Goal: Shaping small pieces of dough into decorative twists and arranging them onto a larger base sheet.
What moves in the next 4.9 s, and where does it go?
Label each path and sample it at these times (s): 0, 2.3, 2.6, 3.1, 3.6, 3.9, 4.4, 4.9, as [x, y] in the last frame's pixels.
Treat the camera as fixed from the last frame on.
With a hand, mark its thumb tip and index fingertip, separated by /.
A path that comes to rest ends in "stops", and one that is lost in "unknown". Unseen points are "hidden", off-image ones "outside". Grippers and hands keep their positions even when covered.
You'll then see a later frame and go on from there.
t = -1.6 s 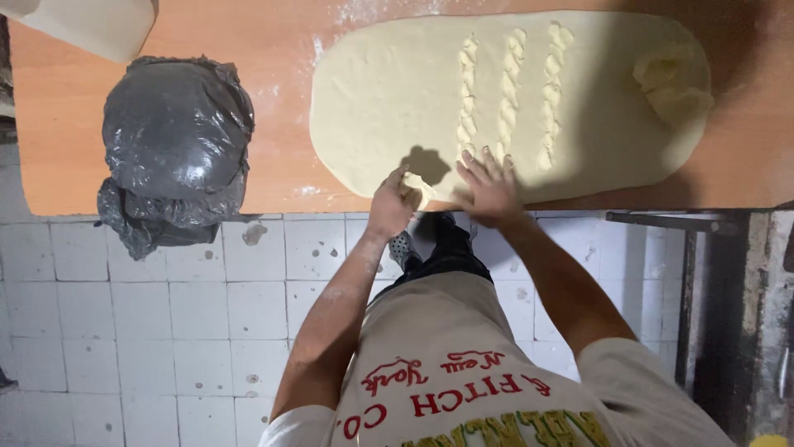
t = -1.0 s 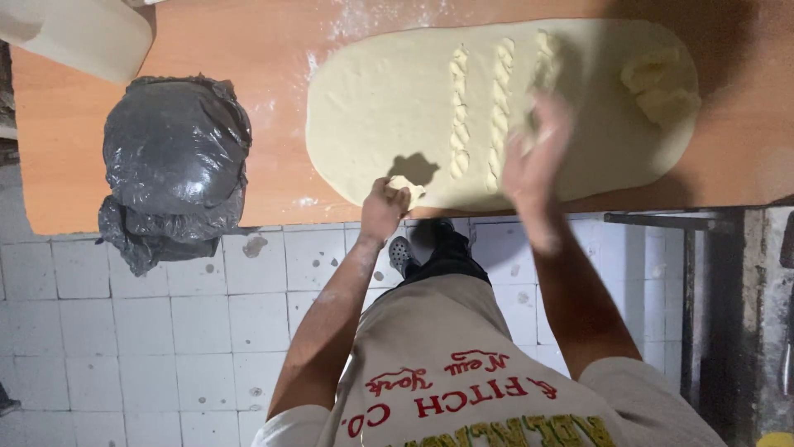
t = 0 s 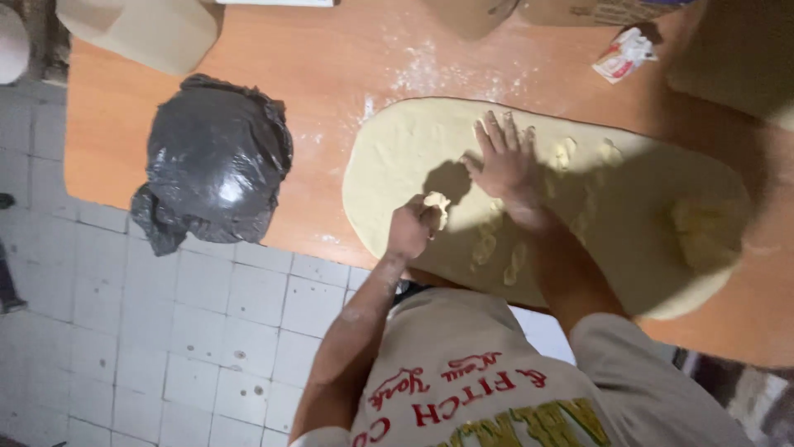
small lump of butter: [435, 206] [404, 245] [424, 260] [419, 252] [401, 261] [420, 267] [401, 274] [412, 273]
left hand: [436, 215]/[434, 212] [415, 253]/[405, 234] [428, 260]/[422, 249] [422, 262]/[410, 279] [405, 269]/[396, 274] [416, 271]/[404, 267] [399, 291]/[392, 286] [407, 283]/[405, 282]
right hand: [464, 167]/[481, 138] [442, 219]/[461, 203] [454, 210]/[461, 226] [439, 243]/[453, 245] [448, 244]/[469, 214] [425, 248]/[444, 259] [414, 305]/[431, 277] [483, 279]/[482, 284]

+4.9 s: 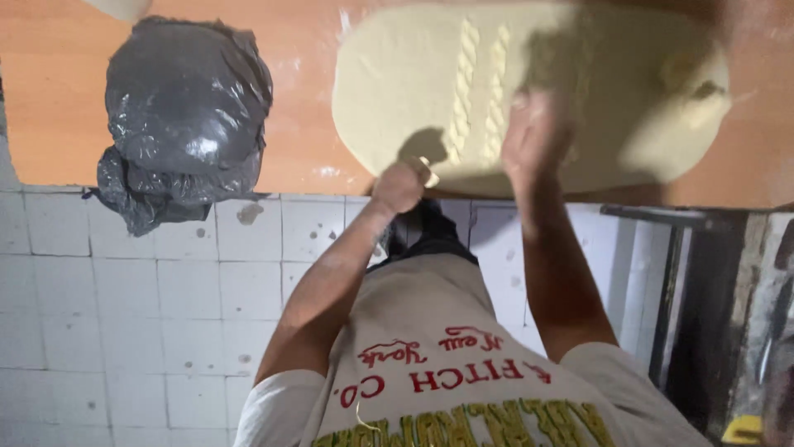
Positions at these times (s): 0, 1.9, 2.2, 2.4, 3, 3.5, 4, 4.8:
small lump of butter: [427, 171] [402, 72] [407, 121] [406, 132] hidden hidden hidden hidden
thick chunk of butter: [702, 106] [702, 106] [702, 106] [702, 106] [702, 106] [702, 106] [671, 100] [615, 89]
left hand: [425, 182]/[421, 185] [401, 87]/[377, 67] [414, 116]/[406, 133] [407, 125]/[381, 118] [383, 137]/[352, 96] [420, 147]/[411, 105] [455, 135]/[439, 129] [650, 104]/[631, 111]
right hand: [516, 116]/[516, 124] [421, 94]/[429, 99] [448, 23]/[454, 32] [440, 27]/outside [465, 7]/[466, 26] [432, 116]/[440, 105] [662, 91]/[683, 76] [652, 62]/[644, 54]

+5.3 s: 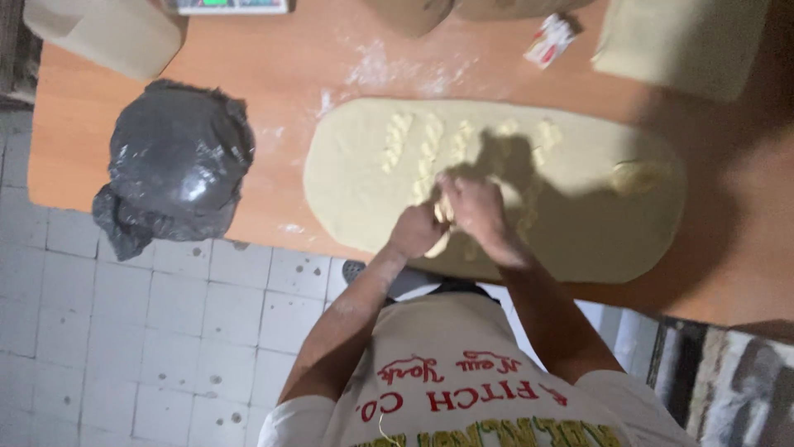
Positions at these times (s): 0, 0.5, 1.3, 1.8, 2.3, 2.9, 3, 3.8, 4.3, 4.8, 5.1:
thick chunk of butter: [440, 223] [315, 248] [311, 257] [341, 241] [331, 236] [305, 232] [313, 223] [322, 179] [299, 171] [312, 174] [296, 208]
left hand: [449, 225]/[438, 223] [325, 246]/[322, 211] [317, 251]/[325, 240] [343, 238]/[342, 224] [331, 243]/[325, 209] [306, 222]/[305, 208] [311, 230]/[308, 214] [323, 192]/[318, 175] [307, 174]/[309, 164] [318, 181]/[308, 158] [294, 220]/[303, 204]
right hand: [446, 185]/[454, 203] [388, 146]/[401, 123] [376, 169]/[384, 150] [358, 188]/[370, 211] [341, 224]/[358, 228] [354, 272]/[368, 250] [369, 239]/[382, 237] [343, 111]/[365, 113] [330, 90]/[346, 56] [341, 140]/[347, 147] [346, 152]/[337, 114]

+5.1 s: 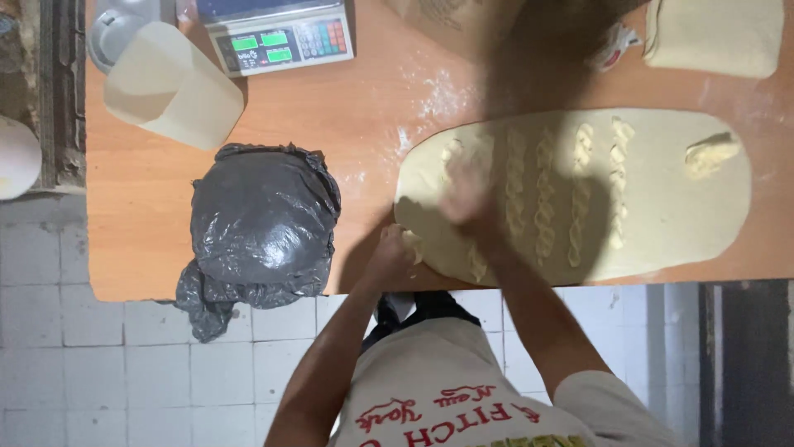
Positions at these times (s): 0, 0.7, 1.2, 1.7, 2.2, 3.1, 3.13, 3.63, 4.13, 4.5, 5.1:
thick chunk of butter: [411, 245] [415, 261] [425, 262] [419, 262] [403, 261] [414, 263] [417, 263] [413, 211] [404, 205] [404, 217] [481, 243]
left hand: [408, 258]/[412, 239] [416, 247]/[415, 236] [436, 266]/[417, 234] [423, 251]/[410, 240] [412, 265]/[389, 245] [413, 285]/[401, 251] [414, 285]/[402, 252] [418, 227]/[411, 218] [409, 203]/[397, 194] [408, 217]/[403, 216] [485, 258]/[481, 243]
right hand: [462, 181]/[464, 146] [456, 210]/[464, 173] [472, 198]/[478, 205] [434, 237]/[450, 255] [435, 275]/[441, 258] [441, 272]/[459, 270] [437, 268]/[456, 265] [450, 169]/[463, 149] [462, 127]/[471, 102] [455, 130]/[485, 99] [481, 250]/[481, 245]

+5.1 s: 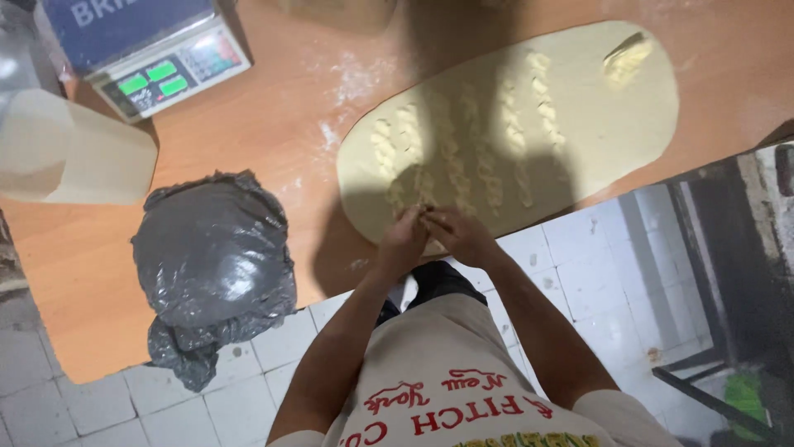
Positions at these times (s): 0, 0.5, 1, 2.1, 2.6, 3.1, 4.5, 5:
thick chunk of butter: [424, 214] [522, 139] [527, 133] [542, 138] [532, 152] [512, 167] hidden hidden
left hand: [433, 226]/[425, 214] [525, 137]/[524, 154] [535, 135]/[506, 124] [559, 146]/[539, 145] [543, 154]/[513, 147] [528, 163]/[519, 169] [540, 218]/[527, 218] [589, 190]/[547, 151]
right hand: [423, 220]/[425, 215] [526, 108]/[532, 132] [536, 59]/[543, 33] [543, 116]/[549, 116] [541, 134]/[546, 135] [568, 92]/[571, 60] [616, 119]/[623, 102] [582, 190]/[592, 187]

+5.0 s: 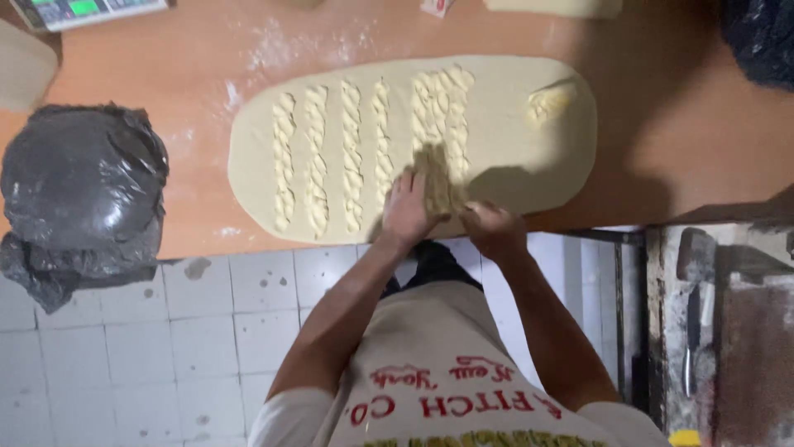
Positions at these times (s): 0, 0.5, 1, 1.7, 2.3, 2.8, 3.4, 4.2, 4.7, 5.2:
oblong chunk of butter: [550, 103] [550, 103] [512, 117] [411, 181] [345, 196] [360, 132] [354, 135] [364, 151] [335, 148] [354, 184]
left hand: [454, 217]/[425, 168] [429, 182]/[423, 143] [460, 123]/[484, 121] [419, 183]/[410, 175] [352, 196]/[339, 191] [372, 142]/[356, 141] [363, 150]/[352, 154] [373, 160]/[356, 151] [346, 157]/[332, 152] [365, 184]/[347, 178]
right hand: [453, 216]/[472, 217] [534, 135]/[544, 127] [518, 130]/[511, 105] [422, 140]/[435, 159] [400, 25]/outside [362, 102]/[376, 127] [389, 132]/[405, 126] [382, 135]/[401, 150] [394, 130]/[404, 89] [396, 118]/[396, 121]

